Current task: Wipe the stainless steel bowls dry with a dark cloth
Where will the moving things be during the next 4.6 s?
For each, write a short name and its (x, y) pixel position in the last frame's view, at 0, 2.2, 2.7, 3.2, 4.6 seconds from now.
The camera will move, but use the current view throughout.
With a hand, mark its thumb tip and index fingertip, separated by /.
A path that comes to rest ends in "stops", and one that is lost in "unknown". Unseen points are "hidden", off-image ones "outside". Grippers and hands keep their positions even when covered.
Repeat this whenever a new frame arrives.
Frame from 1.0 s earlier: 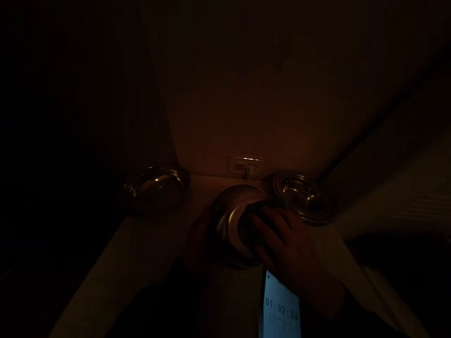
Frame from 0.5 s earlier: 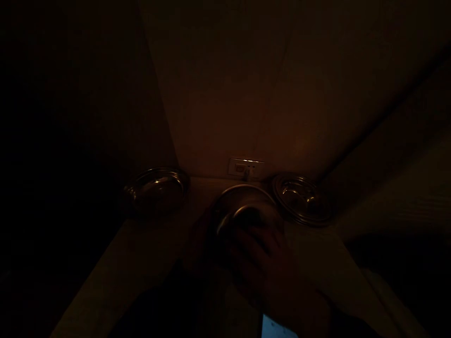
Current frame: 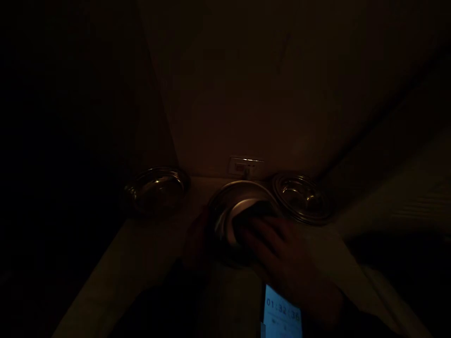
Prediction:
dark cloth: (250, 217) (251, 217) (252, 233) (247, 221) (251, 225)
right hand: (255, 252)/(242, 233) (245, 251)/(237, 233) (255, 266)/(243, 250) (247, 254)/(236, 238) (250, 281)/(236, 242)

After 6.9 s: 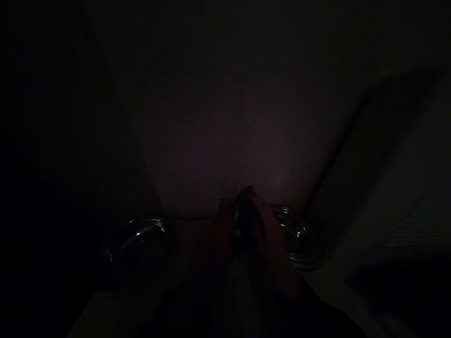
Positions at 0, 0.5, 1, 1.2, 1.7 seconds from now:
dark cloth: (249, 214) (244, 215) stops
right hand: (247, 220)/(243, 194) (245, 220)/(242, 194) (239, 226)/(238, 197) (239, 228)/(236, 197) (244, 221)/(240, 193)

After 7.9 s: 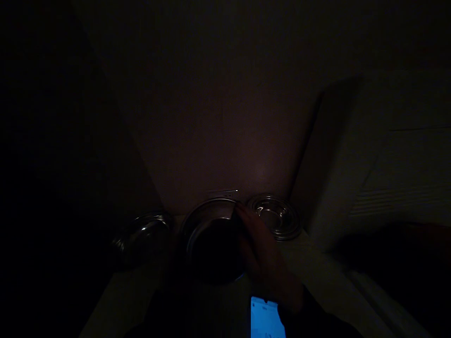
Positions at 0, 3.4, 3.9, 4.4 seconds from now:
stainless steel bowl: (215, 240) hidden (220, 247) (221, 249)
dark cloth: (238, 223) (229, 243) (233, 253) (225, 231)
right hand: (242, 239)/(237, 210) (220, 272)/(211, 244) (214, 281)/(205, 252) (205, 258)/(201, 233)

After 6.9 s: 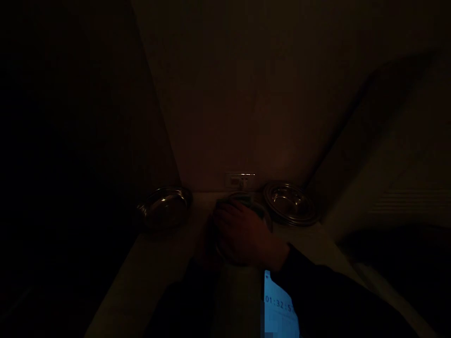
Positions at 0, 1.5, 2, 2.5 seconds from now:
stainless steel bowl: (241, 229) (237, 223) (233, 216) (236, 217)
dark cloth: (247, 207) (243, 224) (260, 217) (265, 216)
left hand: (218, 212)/(218, 205) (238, 232)/(230, 222) (204, 210)/(214, 203) (218, 220)/(211, 207)
right hand: (217, 239)/(212, 223) (225, 253)/(211, 238) (264, 232)/(269, 206) (268, 221)/(272, 195)

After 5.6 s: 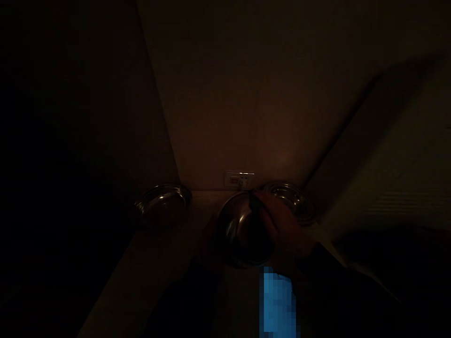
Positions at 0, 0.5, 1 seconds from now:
dark cloth: (258, 214) (244, 205) (246, 217)
right hand: (258, 209)/(249, 194) (228, 230)/(220, 213) (218, 250)/(212, 231)

